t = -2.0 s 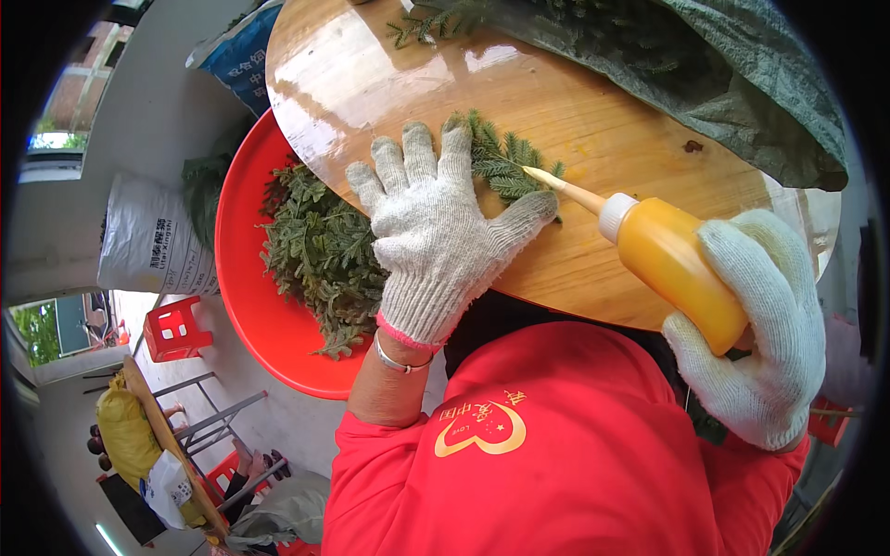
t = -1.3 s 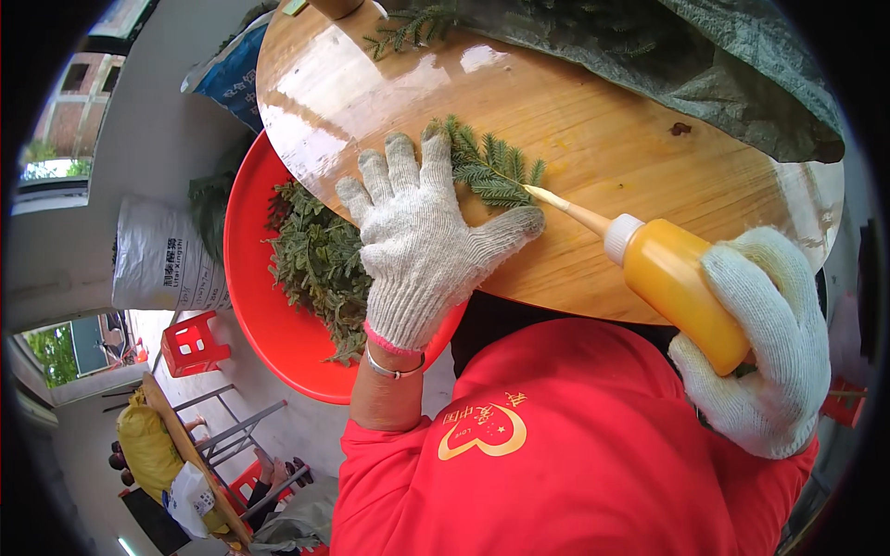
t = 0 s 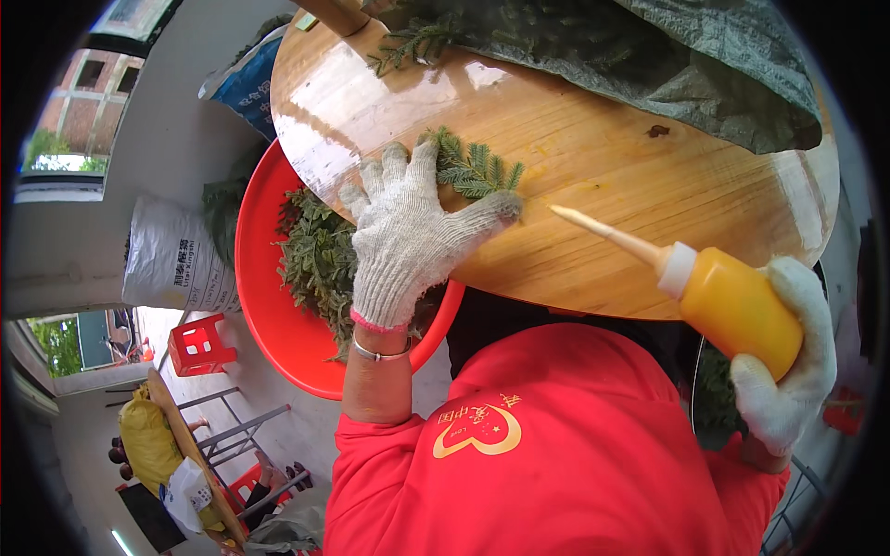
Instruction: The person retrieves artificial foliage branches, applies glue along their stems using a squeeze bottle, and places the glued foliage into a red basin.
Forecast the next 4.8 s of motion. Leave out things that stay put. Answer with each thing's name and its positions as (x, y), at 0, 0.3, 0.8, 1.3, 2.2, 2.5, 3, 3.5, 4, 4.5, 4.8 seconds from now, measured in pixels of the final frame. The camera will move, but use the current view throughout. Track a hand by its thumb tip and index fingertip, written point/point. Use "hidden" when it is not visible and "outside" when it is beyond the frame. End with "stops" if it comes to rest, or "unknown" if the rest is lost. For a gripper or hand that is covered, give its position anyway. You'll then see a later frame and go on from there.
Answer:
yellow glue squeeze bottle: (726, 300) (729, 205) (711, 205) (707, 211) (658, 222) (648, 231) (645, 234) (650, 228) (618, 214) (605, 213) (602, 219)
green artificial fir sprig: (416, 44) (416, 44) (416, 44) (419, 36) (473, 175) (460, 167) (466, 172) (460, 167) stops
left hand: (500, 217)/(420, 135) (502, 181)/(412, 136) (320, 223)/(263, 225) (418, 64)/(386, 24) (439, 171)/(460, 117) (406, 166)/(400, 111) (467, 222)/(451, 165) (487, 255)/(478, 195) stops
right hand: (744, 367)/(784, 266) (744, 233)/(752, 182) (730, 234)/(741, 185) (726, 239)/(739, 190) (683, 251)/(693, 188) (665, 270)/(683, 199) (657, 277)/(678, 201) (668, 267)/(684, 196) (631, 255)/(653, 179) (620, 257)/(642, 173) (640, 270)/(635, 176)

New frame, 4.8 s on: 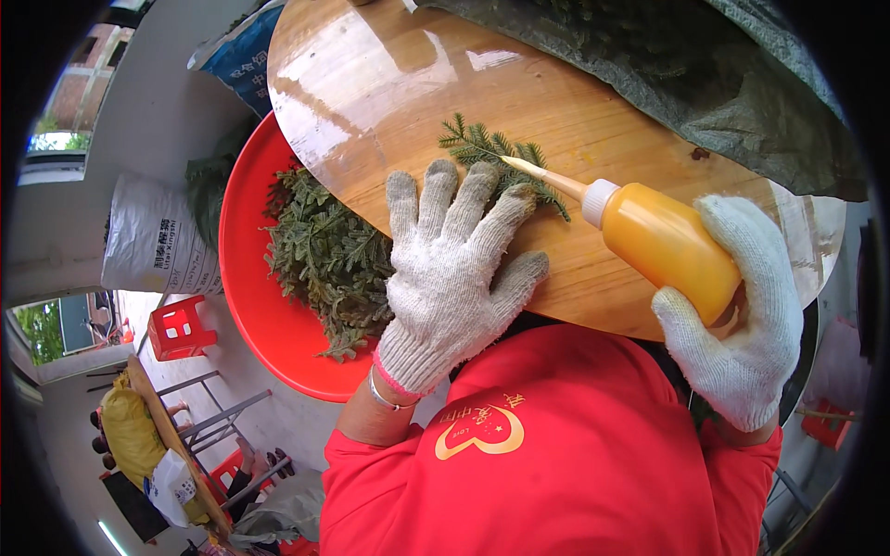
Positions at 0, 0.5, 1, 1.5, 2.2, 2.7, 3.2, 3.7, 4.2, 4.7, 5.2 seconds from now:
yellow glue squeeze bottle: (662, 246) (679, 260) (699, 266) (718, 283) (725, 310) (734, 324) (729, 328) (766, 275) (667, 205) (677, 206) (708, 200)
green artificial fir sprig: (501, 161) (503, 160) (503, 160) (503, 163) (504, 165) (501, 164) (502, 163) (501, 155) (504, 152) (502, 152) (483, 150)
left hand: (526, 263)/(520, 196) (527, 265)/(519, 199) (528, 264)/(517, 199) (526, 259)/(516, 197) (524, 259)/(511, 201) (527, 259)/(511, 197) (526, 250)/(515, 200) (495, 203)/(509, 178) (494, 202)/(509, 175) (482, 200)/(503, 178) (328, 240)/(312, 216)
right hand: (686, 298)/(707, 213) (709, 315)/(724, 229) (734, 322)/(744, 233) (751, 341)/(759, 252) (749, 367)/(771, 286) (757, 390)/(788, 297) (751, 387)/(770, 310) (773, 329)/(808, 249) (682, 247)/(702, 164) (692, 252)/(710, 167) (727, 224)/(736, 170)

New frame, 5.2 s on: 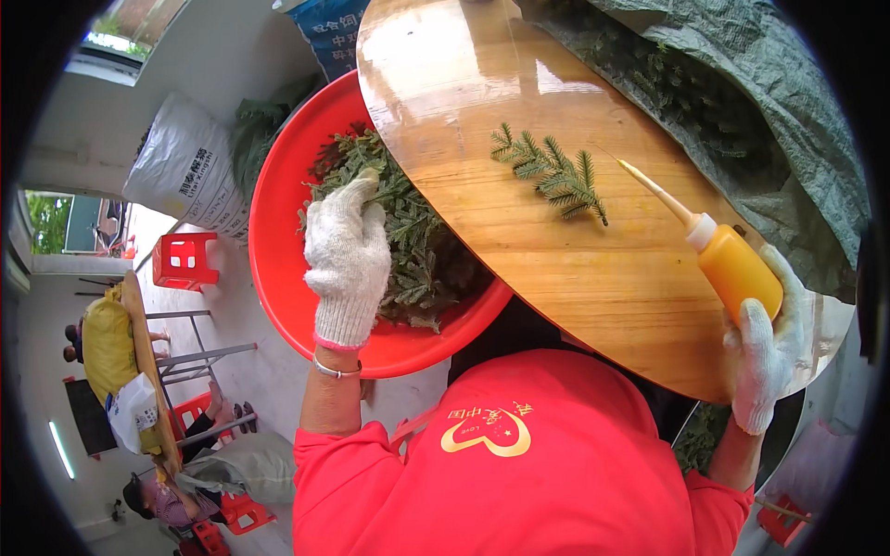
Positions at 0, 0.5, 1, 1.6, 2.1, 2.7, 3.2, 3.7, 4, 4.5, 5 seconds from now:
yellow glue squeeze bottle: (736, 272) (748, 256) (733, 261) (750, 274) (733, 269) (719, 268) (717, 262) (715, 263) (722, 269) (710, 284) (703, 280)
green artificial fir sprig: hidden hidden hidden (571, 36) (585, 192) (596, 192) (593, 201) (590, 201) (589, 200) (588, 193) (592, 187)
left hand: (381, 212)/(374, 184) (592, 232)/(587, 187) (419, 175)/(410, 137) (559, 67)/(556, 26) (517, 171)/(571, 135) (518, 166)/(555, 111) (560, 230)/(597, 192) (560, 245)/(586, 207) (573, 266)/(585, 216) (581, 266)/(587, 209) (582, 263)/(586, 205)
right hand: (748, 297)/(766, 253) (762, 280)/(776, 243) (763, 280)/(755, 239) (791, 295)/(765, 251) (772, 280)/(753, 241) (747, 282)/(743, 244) (742, 275)/(738, 239) (739, 275)/(737, 239) (749, 282)/(744, 243) (730, 304)/(737, 264) (721, 302)/(738, 260)

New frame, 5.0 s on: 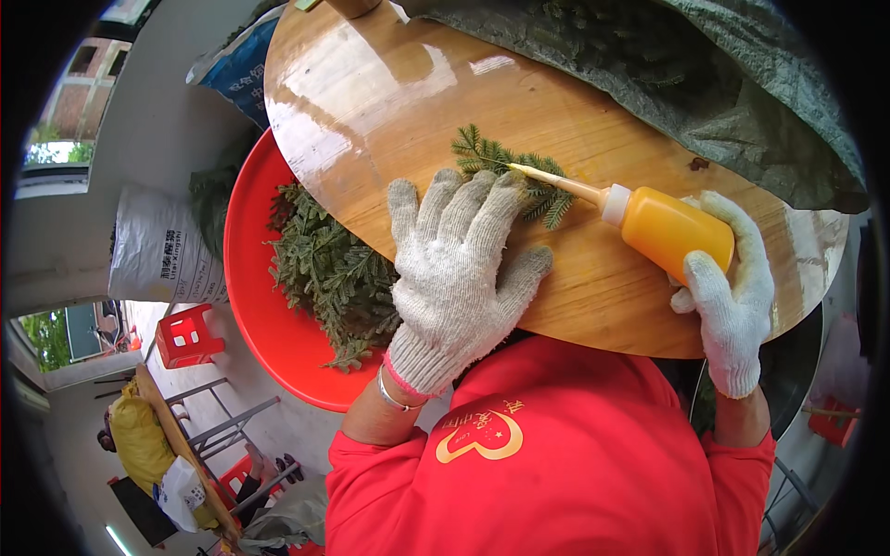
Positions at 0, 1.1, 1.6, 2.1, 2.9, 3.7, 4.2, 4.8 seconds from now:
yellow glue squeeze bottle: (670, 234) (675, 267) (697, 276) (725, 265) (753, 282) (779, 270) (733, 228) (731, 231)
left hand: (531, 255)/(514, 196) (534, 276)/(514, 200) (536, 282)/(517, 203) (531, 281)/(510, 206) (530, 279)/(510, 205) (493, 227)/(494, 203) (384, 304)/(339, 288) (390, 229)/(352, 207)
right hand: (695, 253)/(706, 199) (696, 322)/(720, 240) (725, 335)/(740, 245) (762, 330)/(769, 225) (785, 340)/(797, 241) (800, 314)/(799, 236) (765, 243)/(747, 191) (758, 240)/(750, 203)

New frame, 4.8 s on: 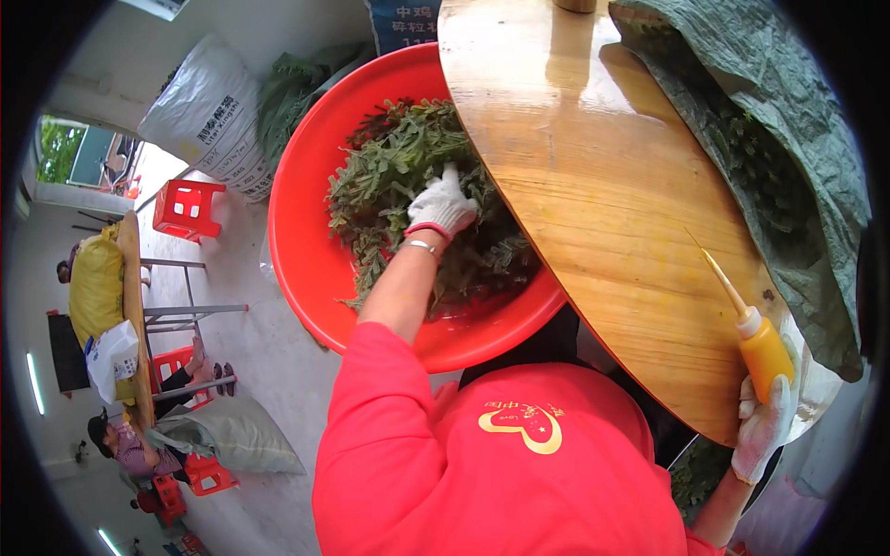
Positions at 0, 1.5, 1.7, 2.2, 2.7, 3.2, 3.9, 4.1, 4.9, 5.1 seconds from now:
yellow glue squeeze bottle: (766, 357) (781, 400) (787, 396) (777, 386) (776, 377) (793, 387) (776, 379) (773, 353) (770, 274) (778, 290)
green artificial fir sprig: hidden hidden hidden hidden hidden hidden hidden hidden (656, 85) (648, 112)
gray-green woven sack: (772, 146) (804, 265) (795, 239) (769, 197) (784, 194) (848, 248) stops
bunch of artificial fir sprigs: hidden (798, 194) (798, 194) (779, 210) (759, 227) (737, 243) (747, 223) (738, 211) (729, 186) (729, 186)
left hand: (477, 204)/(449, 163) (728, 89)/(722, 64) (737, 90)/(730, 65) (705, 68)/(693, 44) (698, 90)/(686, 63) (739, 160)/(755, 122) (729, 68)/(725, 58) (685, 231)/(707, 209) (608, 47)/(599, 35) (595, 125)/(597, 113)
right hand: (786, 372)/(785, 344) (812, 408)/(770, 371) (809, 425)/(791, 365) (797, 414)/(767, 362) (805, 396)/(766, 359) (810, 425)/(804, 371) (784, 407)/(792, 371) (782, 379)/(787, 350) (793, 288)/(784, 262) (806, 301)/(790, 274)

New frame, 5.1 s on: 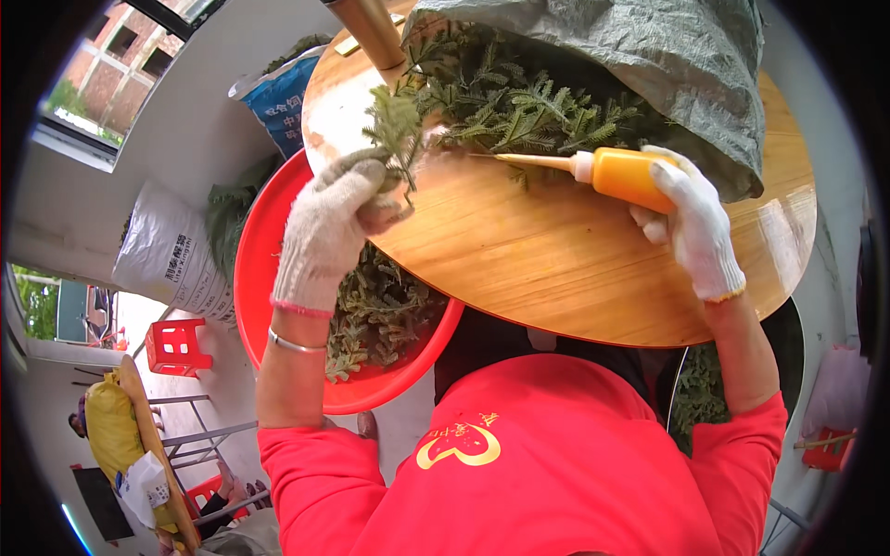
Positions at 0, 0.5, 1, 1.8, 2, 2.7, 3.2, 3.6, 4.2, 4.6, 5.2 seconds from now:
yellow glue squeeze bottle: (630, 177) (678, 270) (654, 253) (608, 266) (660, 245) (604, 274) (624, 274) (616, 274) (600, 271) (594, 267) (587, 272)
green artificial fir sprig: (395, 132) (486, 251) (492, 264) (466, 247) (475, 225) (476, 230) (481, 231) stops
left hand: (365, 165)/(380, 152) (455, 297)/(449, 258) (467, 257)/(465, 240) (440, 270)/(459, 248) (452, 257)/(471, 238) (442, 251)/(401, 207) (494, 260)/(451, 198) (474, 240)/(442, 201) (468, 243)/(441, 197) (478, 242)/(443, 196) (481, 241)/(443, 198)
right hand: (658, 162)/(642, 155) (718, 274)/(695, 239) (681, 256)/(670, 227) (626, 294)/(639, 231) (674, 276)/(695, 220) (617, 299)/(630, 245) (636, 296)/(649, 248) (627, 300)/(645, 245) (603, 311)/(632, 241) (614, 310)/(617, 231) (608, 316)/(610, 240)

